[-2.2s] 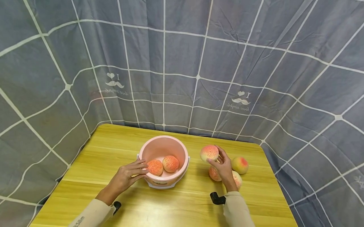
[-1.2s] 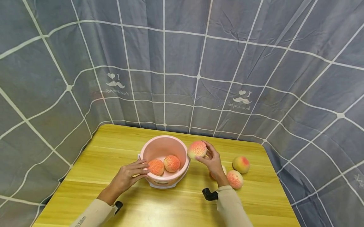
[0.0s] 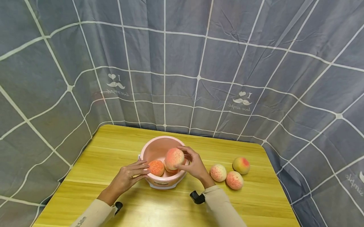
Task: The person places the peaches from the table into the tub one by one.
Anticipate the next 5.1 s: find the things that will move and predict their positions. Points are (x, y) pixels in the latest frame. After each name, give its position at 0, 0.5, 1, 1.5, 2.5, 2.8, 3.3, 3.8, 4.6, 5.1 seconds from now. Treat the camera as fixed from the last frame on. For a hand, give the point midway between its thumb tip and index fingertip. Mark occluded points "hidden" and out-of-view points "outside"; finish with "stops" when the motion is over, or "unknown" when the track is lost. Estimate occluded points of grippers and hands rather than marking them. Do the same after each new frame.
pink and pale yellow peach: (175, 158) (168, 172) stops
right hand: (175, 156) (176, 156) (175, 156) (177, 156) (195, 156) (202, 156) (216, 158) (225, 162) (237, 172) (235, 176)

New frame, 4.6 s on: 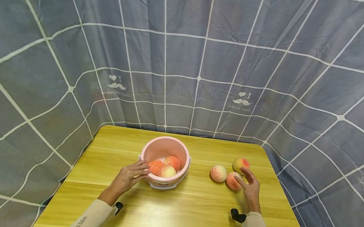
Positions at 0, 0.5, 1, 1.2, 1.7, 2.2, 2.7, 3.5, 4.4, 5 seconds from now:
red speckled cream peach: (234, 181) (234, 181) (235, 181) (235, 180) (236, 181) (236, 180) (236, 176) (230, 169) (217, 160) (208, 157)
right hand: (237, 172) (236, 176) (233, 179) (233, 179) (234, 179) (235, 179) (235, 175) (229, 168) (216, 160) (206, 156)

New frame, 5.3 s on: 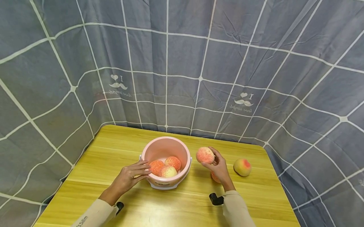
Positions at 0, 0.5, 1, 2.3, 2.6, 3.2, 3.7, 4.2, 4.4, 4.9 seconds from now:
red speckled cream peach: (205, 156) (200, 151) (193, 146) (171, 138) (168, 137) (164, 146) (163, 154) stops
right hand: (204, 155) (198, 150) (191, 145) (168, 138) (165, 136) (164, 136) (166, 134) (171, 134) (174, 134) (183, 135)

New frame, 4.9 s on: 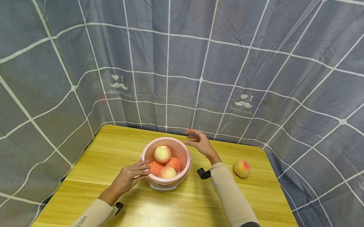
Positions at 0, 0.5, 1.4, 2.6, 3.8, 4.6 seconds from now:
right hand: (183, 136) (191, 140) (200, 147) (214, 158) (218, 170) (218, 173)

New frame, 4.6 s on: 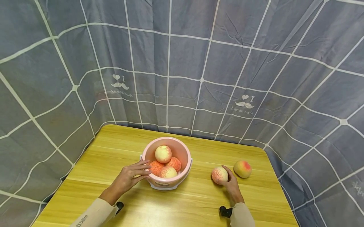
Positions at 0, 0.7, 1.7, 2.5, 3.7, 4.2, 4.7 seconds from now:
cream peach with pink blush: (220, 176) (220, 176) (214, 173) (208, 162) (202, 156) (201, 153) (197, 150)
right hand: (218, 174) (219, 174) (214, 170) (208, 160) (201, 154) (200, 151) (195, 148)

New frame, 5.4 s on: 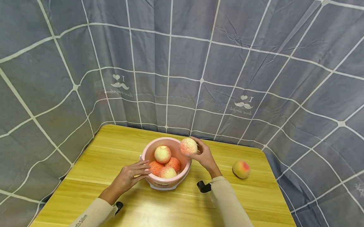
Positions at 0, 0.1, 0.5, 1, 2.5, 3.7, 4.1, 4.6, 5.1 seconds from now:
cream peach with pink blush: (188, 147) (187, 146) (180, 147) (173, 148) (162, 150) (155, 164) stops
right hand: (186, 146) (185, 145) (177, 145) (170, 146) (157, 148) (159, 146) (164, 145) (176, 143) (191, 141)

